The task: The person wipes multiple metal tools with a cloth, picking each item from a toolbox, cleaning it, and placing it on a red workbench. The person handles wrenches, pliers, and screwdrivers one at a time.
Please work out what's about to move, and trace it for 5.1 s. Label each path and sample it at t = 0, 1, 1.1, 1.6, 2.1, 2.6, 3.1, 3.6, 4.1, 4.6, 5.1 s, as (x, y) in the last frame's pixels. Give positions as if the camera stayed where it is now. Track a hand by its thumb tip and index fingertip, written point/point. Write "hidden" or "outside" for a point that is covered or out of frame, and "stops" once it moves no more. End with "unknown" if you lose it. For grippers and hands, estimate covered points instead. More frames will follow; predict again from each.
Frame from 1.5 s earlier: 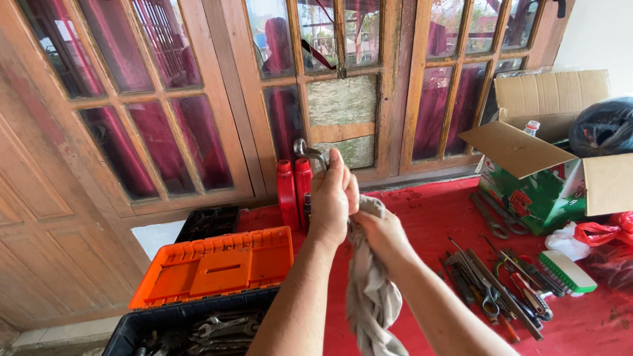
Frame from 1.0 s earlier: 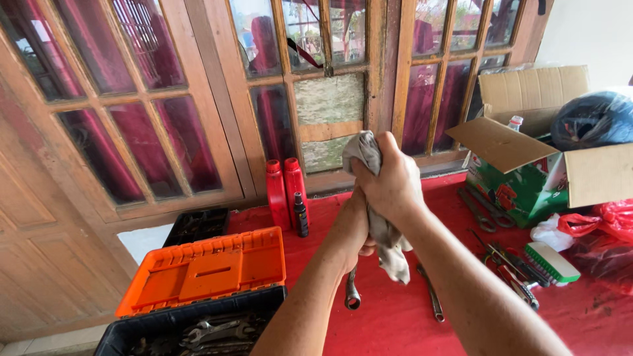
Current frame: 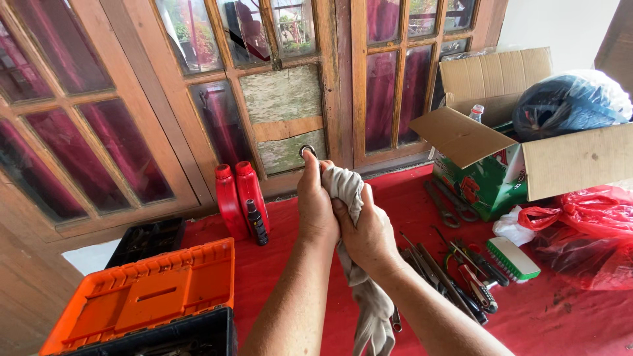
grey cleaning cloth: (361, 267) (380, 261) (380, 269) (367, 337) (363, 325) (386, 341) outside (265, 318) outside outside (267, 351)
offset ring wrench: (326, 178) (348, 171) (346, 182) (328, 225) (327, 218) (330, 218) (310, 235) (220, 251) outside outside hidden
left hand: (301, 150)/(326, 171) (321, 134)/(336, 173) (314, 140)/(327, 182) (286, 160)/(303, 208) (308, 172)/(319, 210) (300, 151)/(311, 200) (277, 191)/(302, 219) (186, 218)/(211, 236) outside outside (232, 310)/(232, 311)
right hand: (337, 199)/(353, 191) (379, 217)/(403, 206) (388, 222)/(409, 211) (378, 272)/(374, 253) (385, 245)/(379, 234) (388, 280)/(374, 254) (351, 256)/(337, 257) (245, 304)/(252, 277) outside/(207, 336) outside (239, 305)/(252, 292)

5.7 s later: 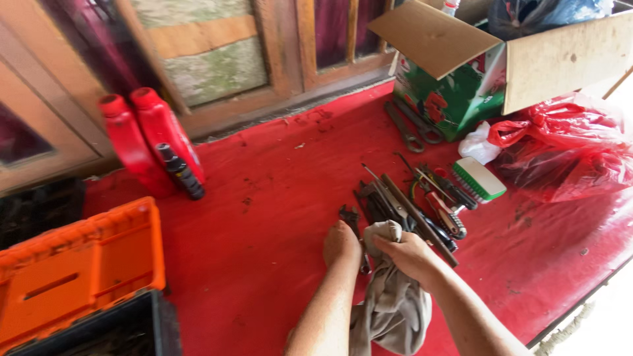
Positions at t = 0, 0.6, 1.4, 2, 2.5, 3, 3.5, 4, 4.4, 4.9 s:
grey cleaning cloth: (391, 292) (363, 271) (149, 296) (116, 317) outside (191, 250) outside outside outside (227, 337)
adjustable wrench: (357, 237) (327, 225) (59, 230) outside outside (63, 306) outside outside outside outside
left hand: (359, 239)/(345, 230) (325, 218)/(331, 218) (109, 210)/(142, 195) (8, 215)/(93, 175) outside/(16, 157) (147, 230)/(170, 235) outside/(44, 220) outside outside outside
right hand: (375, 240)/(377, 243) (344, 210)/(353, 190) (108, 221)/(109, 200) (12, 203)/(41, 166) outside/(9, 312) (126, 161)/(163, 148) outside/(1, 277) (40, 320)/(44, 280) outside/(134, 344) outside

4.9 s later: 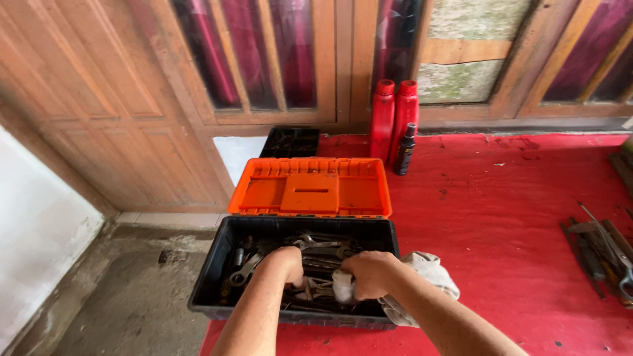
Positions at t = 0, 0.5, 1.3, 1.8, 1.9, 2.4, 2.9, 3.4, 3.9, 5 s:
grey cleaning cloth: (415, 282) (471, 259) (600, 309) (577, 300) (574, 295) (490, 226) (451, 239) (424, 248) (434, 262) (428, 295)
bent scraper with reddish handle: hidden hidden (561, 266) (541, 228) (532, 219) (465, 234) (417, 229) (401, 137) (392, 129) (337, 205)
left hand: (297, 285)/(293, 278) (437, 175)/(480, 182) (566, 255)/(556, 258) (525, 212)/(522, 214) (517, 199)/(516, 203) (489, 199)/(496, 207) (438, 187)/(444, 203) (368, 98)/(390, 122) (345, 92)/(375, 120) (288, 176)/(310, 184)
right hand: (361, 292)/(347, 277) (467, 189)/(474, 188) (628, 274)/(607, 277) (598, 262)/(576, 266) (594, 256)/(574, 257) (489, 161)/(512, 167) (473, 135)/(489, 141) (413, 183)/(411, 167) (450, 179)/(413, 192) (379, 252)/(387, 235)

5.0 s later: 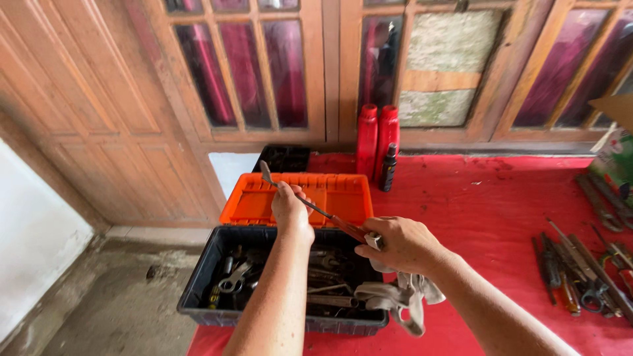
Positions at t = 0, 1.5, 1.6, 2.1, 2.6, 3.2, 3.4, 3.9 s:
grey cleaning cloth: (401, 292) (480, 271) (502, 294) (537, 315) (536, 295) (482, 245) (467, 210) (413, 259)
bent scraper with reddish handle: (318, 209) hidden (333, 269) hidden hidden hidden hidden hidden
thin dark metal rod: hidden hidden hidden (513, 256) (473, 254) (455, 239) (421, 210) (387, 178)
left hand: (276, 184)/(296, 191) (457, 189)/(508, 202) (504, 220)/(517, 235) (510, 264)/(503, 260) (481, 245)/(473, 253) (475, 219)/(466, 224) (428, 193)/(426, 197) (393, 182)/(392, 185)
right hand: (356, 252)/(365, 238) (487, 207)/(496, 199) (524, 231)/(531, 234) (570, 262)/(565, 264) (573, 250)/(564, 246) (485, 168)/(497, 171) (492, 158)/(484, 157) (412, 178)/(424, 186)

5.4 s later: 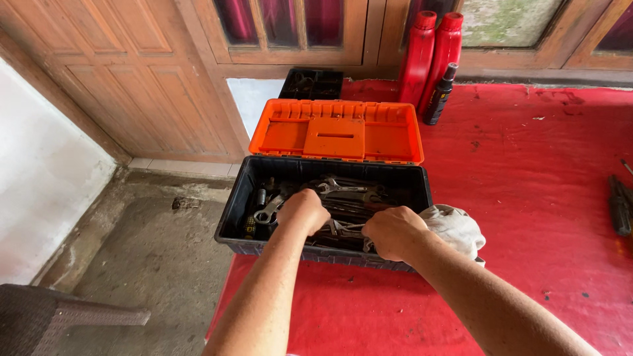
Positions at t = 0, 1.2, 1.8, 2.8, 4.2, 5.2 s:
grey cleaning cloth: (450, 232) (614, 254) (611, 247) (544, 202) (508, 208) (450, 248)
small black-handled screwdriver: (619, 210) (591, 210) (577, 190) (575, 151) (469, 103) (383, 193)
left hand: (312, 216)/(311, 216) (596, 203)/(578, 215) (565, 181)/(567, 187) (568, 138)/(569, 149) (441, 78)/(461, 98) (338, 153)/(340, 152)
right hand: (388, 241)/(376, 239) outside outside (569, 112)/(572, 91) (504, 151)/(515, 129) (427, 215)/(404, 202)

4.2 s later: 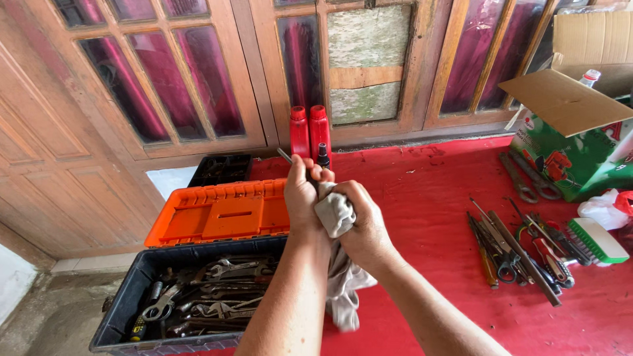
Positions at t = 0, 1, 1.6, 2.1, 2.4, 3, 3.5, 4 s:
grey cleaning cloth: (341, 257) (328, 299) (332, 308) (361, 209) (478, 279) (510, 305) (521, 295) (446, 277)
small black-handled screwdriver: (307, 175) (263, 258) (262, 289) hidden hidden hidden hidden hidden
long flat metal file: (525, 258) (525, 258) (525, 258) (525, 258) (519, 250) (509, 239) (520, 231) (449, 185)
left hand: (290, 157)/(307, 169) (229, 226)/(233, 224) (254, 285)/(243, 297) (332, 180)/(374, 173) (486, 212)/(483, 226) (498, 242)/(484, 239) (486, 228)/(482, 236) (405, 169)/(419, 190)
right hand: (329, 211)/(334, 192) (304, 272)/(288, 263) (283, 305)/(289, 290) (366, 212)/(361, 185) (502, 230)/(506, 224) (511, 264)/(514, 253) (528, 240)/(510, 248) (435, 188)/(437, 184)

